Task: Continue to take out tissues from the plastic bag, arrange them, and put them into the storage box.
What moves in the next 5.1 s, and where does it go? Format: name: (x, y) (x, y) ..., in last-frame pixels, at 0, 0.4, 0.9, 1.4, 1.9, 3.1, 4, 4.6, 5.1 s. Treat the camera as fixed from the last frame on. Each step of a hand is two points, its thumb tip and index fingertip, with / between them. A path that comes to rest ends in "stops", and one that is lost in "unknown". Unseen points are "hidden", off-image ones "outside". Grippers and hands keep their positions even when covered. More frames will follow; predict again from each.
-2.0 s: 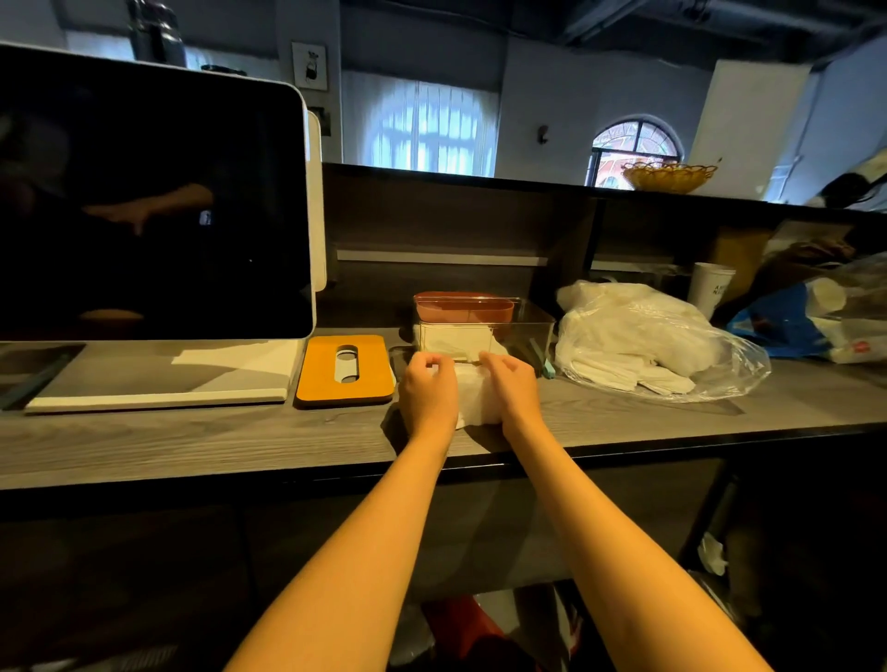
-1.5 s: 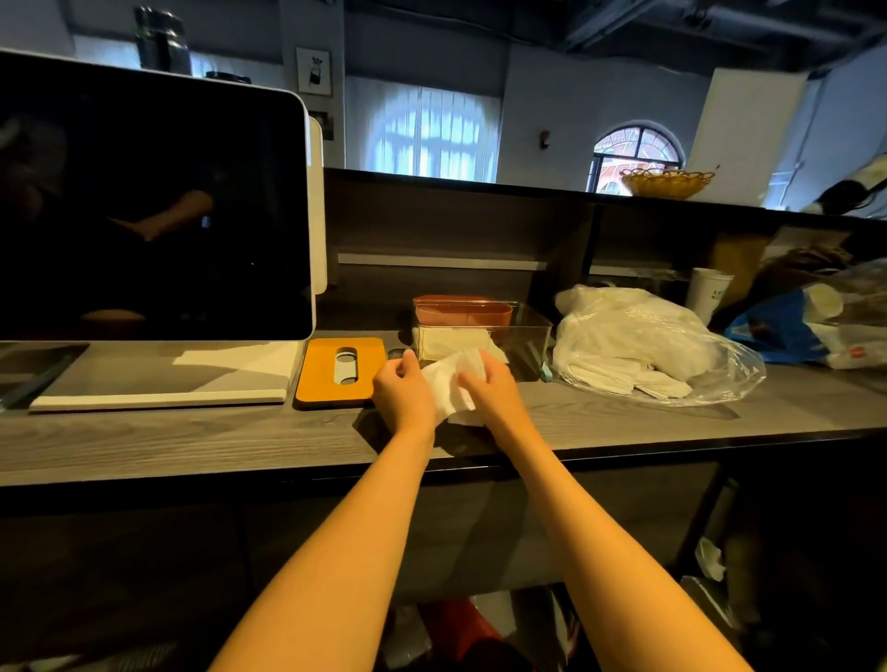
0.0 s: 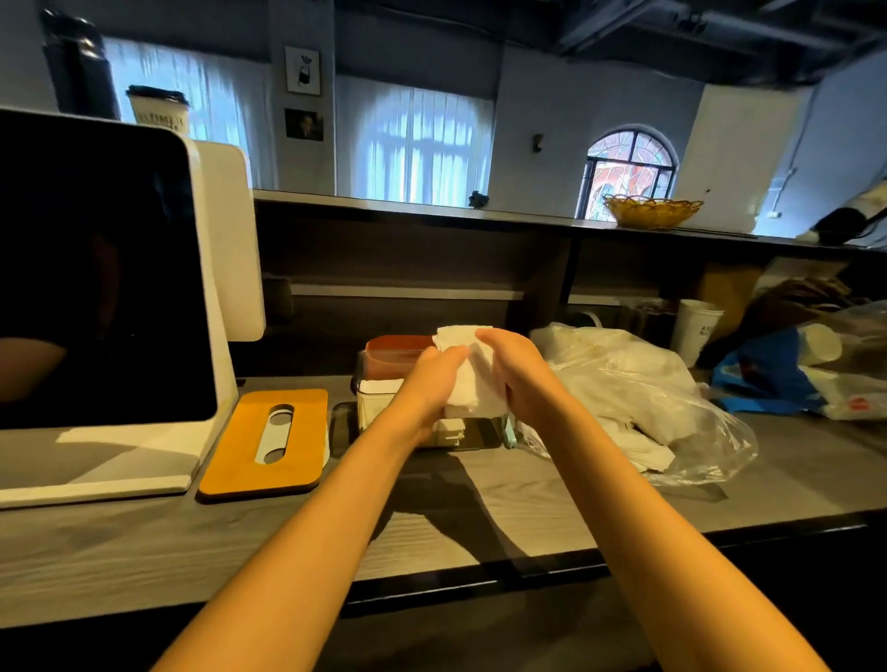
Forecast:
stack of white tissues: (471, 371) (457, 342) (453, 320) (445, 333) (465, 338) (480, 403) (476, 413) stops
loose bundle of white tissues: (631, 446) (631, 446) (631, 446) (631, 446) (631, 446) (631, 446) (631, 446) (631, 446) (581, 436)
left hand: (463, 343)/(464, 346) (451, 328)/(447, 327) (441, 325)/(441, 330) (411, 302)/(446, 319) (456, 332)/(449, 324) (478, 391)/(474, 381) (505, 308)/(520, 326) (579, 400)/(592, 412) (544, 382)/(562, 387)
right hand: (477, 332)/(478, 343) (481, 316)/(470, 331) (494, 277)/(490, 279) (455, 294)/(450, 301) (467, 319)/(475, 312) (504, 349)/(502, 346) (542, 322)/(526, 326) (638, 406)/(622, 416) (566, 442)/(572, 417)

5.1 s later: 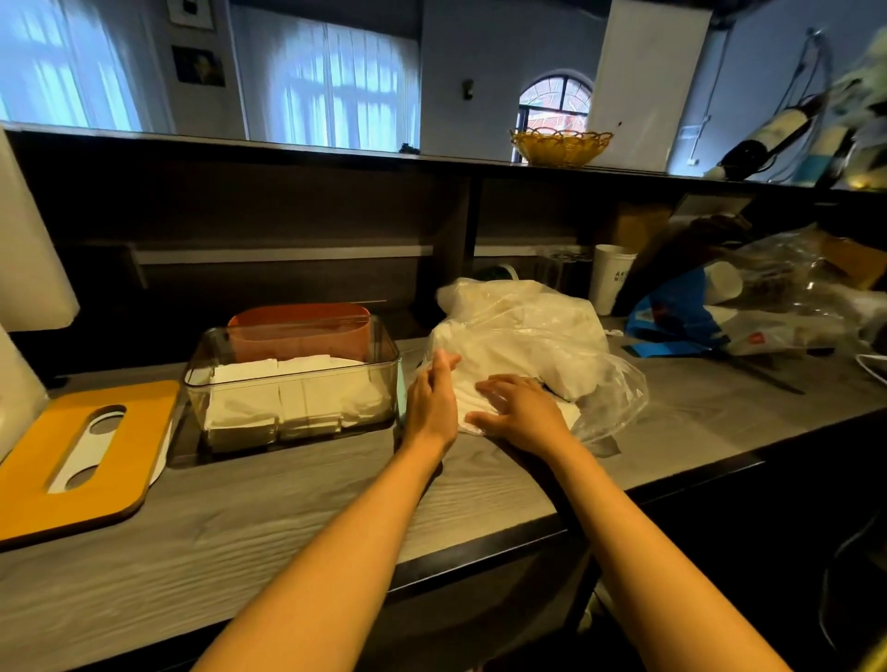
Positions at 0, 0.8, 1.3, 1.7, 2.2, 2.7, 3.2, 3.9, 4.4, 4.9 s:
loose bundle of white tissues: (478, 406) (499, 389) (484, 396) (499, 392) (492, 390) (503, 412) (517, 414) (508, 401) (504, 400) (494, 413)
left hand: (433, 349)/(460, 351) (490, 353)/(479, 350) (489, 379)/(480, 370) (488, 368)/(502, 368) (477, 374)/(478, 368) (497, 386)/(508, 369) (501, 394)/(504, 369) (507, 380)/(497, 346) (504, 383)/(482, 335) (479, 359)/(503, 362)
right hand: (468, 413)/(477, 383) (528, 357)/(507, 350) (518, 360)/(504, 372) (535, 361)/(530, 378) (561, 353)/(556, 345) (522, 365)/(510, 359) (550, 360)/(549, 351) (532, 367)/(531, 356) (534, 360)/(525, 355) (514, 375)/(506, 367)

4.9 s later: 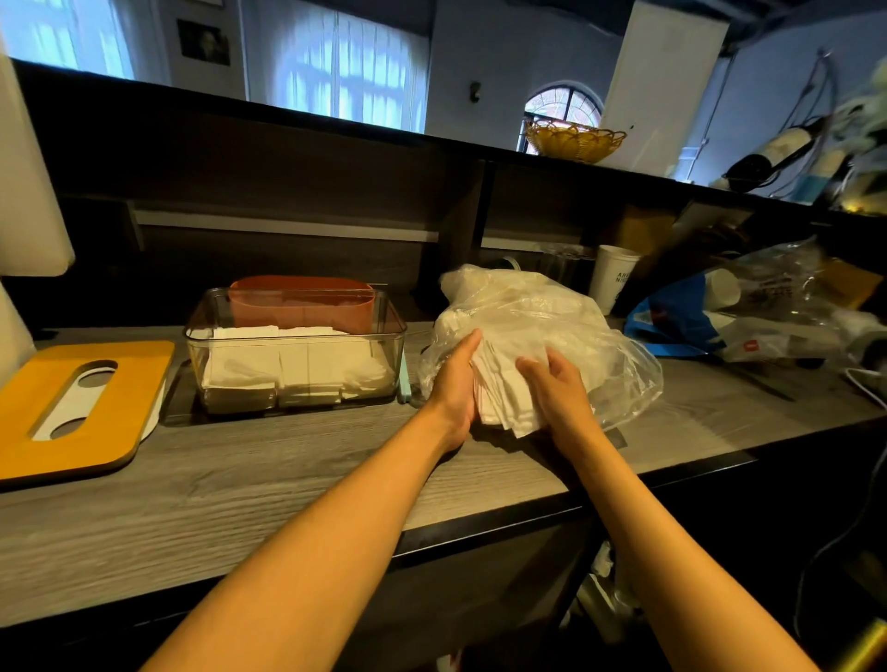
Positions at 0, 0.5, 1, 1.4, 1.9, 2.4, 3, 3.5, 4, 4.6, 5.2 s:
loose bundle of white tissues: (507, 384) (521, 372) (465, 355) (463, 360) (463, 362) (422, 403) (280, 438) (255, 442) (239, 424) (223, 427) (260, 431)
left hand: (486, 339)/(509, 344) (515, 350)/(481, 321) (456, 339)/(454, 344) (451, 350)/(450, 346) (456, 351)/(457, 345) (381, 359)/(426, 364) (278, 431)/(263, 409) (231, 459)/(242, 423) (133, 390)/(228, 392) (220, 436)/(212, 411) (187, 415)/(227, 407)
right hand: (520, 357)/(513, 349) (538, 343)/(528, 343) (554, 359)/(546, 385) (510, 391)/(515, 385) (545, 355)/(541, 346) (494, 276)/(485, 292) (297, 440)/(308, 423) (320, 430)/(323, 421) (289, 365)/(294, 342) (257, 407)/(252, 412) (315, 407)/(320, 388)

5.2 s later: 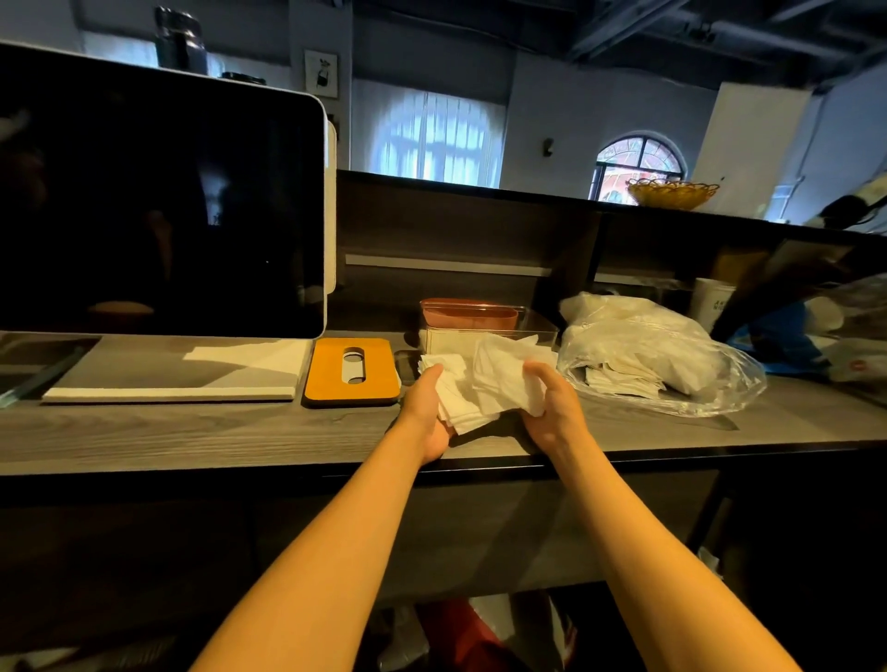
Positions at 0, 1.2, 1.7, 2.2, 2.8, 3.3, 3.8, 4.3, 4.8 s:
loose bundle of white tissues: (480, 384) (469, 378) (475, 375) (468, 378) (460, 373) (464, 376) (458, 373) (478, 390) (476, 378)
left hand: (443, 368)/(455, 370) (486, 397)/(472, 369) (487, 402)/(476, 368) (446, 355)/(465, 361) (452, 369)/(457, 369) (457, 376)/(457, 371) (419, 355)/(448, 359) (468, 384)/(472, 369) (455, 368)/(432, 353)
right hand: (519, 368)/(514, 360) (488, 352)/(485, 353) (511, 326)/(506, 327) (481, 350)/(476, 349) (474, 350)/(471, 353) (481, 354)/(489, 368) (471, 342)/(468, 343) (482, 337)/(495, 336) (492, 374)/(491, 358)

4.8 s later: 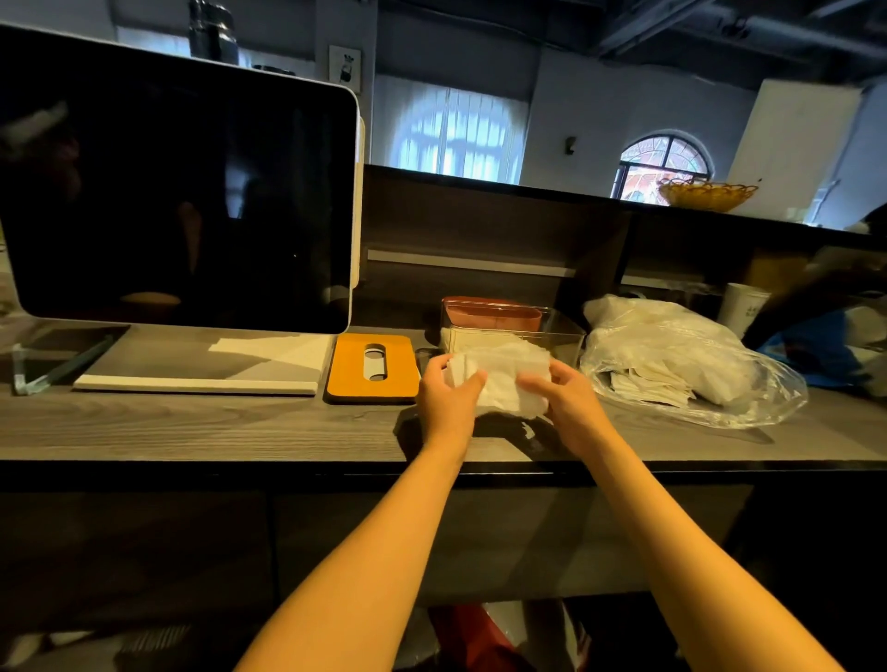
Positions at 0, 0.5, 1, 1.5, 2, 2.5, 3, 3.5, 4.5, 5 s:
loose bundle of white tissues: (500, 380) (502, 390) (495, 398) (499, 401) (499, 405) (502, 408) (484, 385) (516, 388) (476, 376) (493, 394)
left hand: (480, 369)/(456, 353) (470, 350)/(461, 355) (457, 355)/(459, 354) (467, 356)/(468, 357) (472, 359)/(473, 358) (480, 363)/(487, 376) (417, 347)/(446, 376) (506, 381)/(512, 377) (464, 356)/(441, 355) (457, 358)/(458, 364)
right hand: (517, 377)/(517, 361) (511, 348)/(523, 341) (516, 361)/(518, 366) (520, 369)/(518, 370) (511, 365)/(509, 365) (516, 369)/(506, 378) (489, 371)/(484, 351) (531, 362)/(529, 363) (494, 378)/(499, 356) (515, 360)/(516, 360)

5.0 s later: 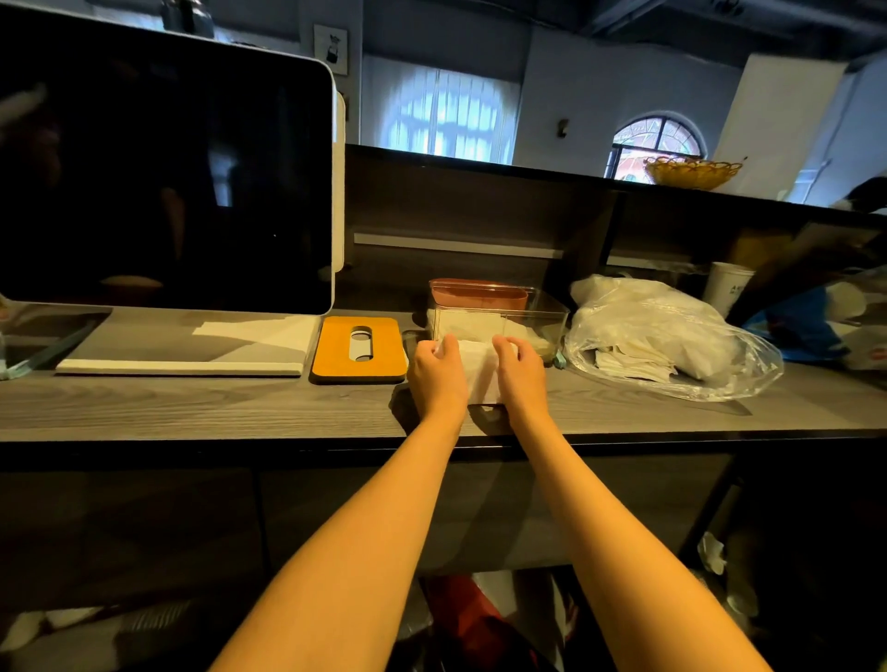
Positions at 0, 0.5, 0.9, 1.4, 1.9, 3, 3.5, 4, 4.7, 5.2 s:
loose bundle of white tissues: (478, 371) (478, 376) (481, 379) (511, 383) (520, 367) (524, 306) (527, 321) (504, 328) stops
left hand: (442, 336)/(443, 343) (447, 335)/(451, 337) (458, 340)/(465, 341) (531, 357)/(513, 338) (499, 307)/(529, 319) (531, 295)/(507, 296) (528, 312)/(508, 313) (493, 274)/(490, 307) (580, 271)/(599, 276) (618, 316)/(627, 324)
right hand: (499, 338)/(500, 338) (491, 341)/(487, 345) (493, 338)/(484, 359) (554, 336)/(531, 363) (540, 285)/(536, 320) (529, 283)/(543, 271) (535, 268)/(542, 257) (514, 264)/(510, 298) (638, 265)/(608, 274) (653, 319)/(638, 335)

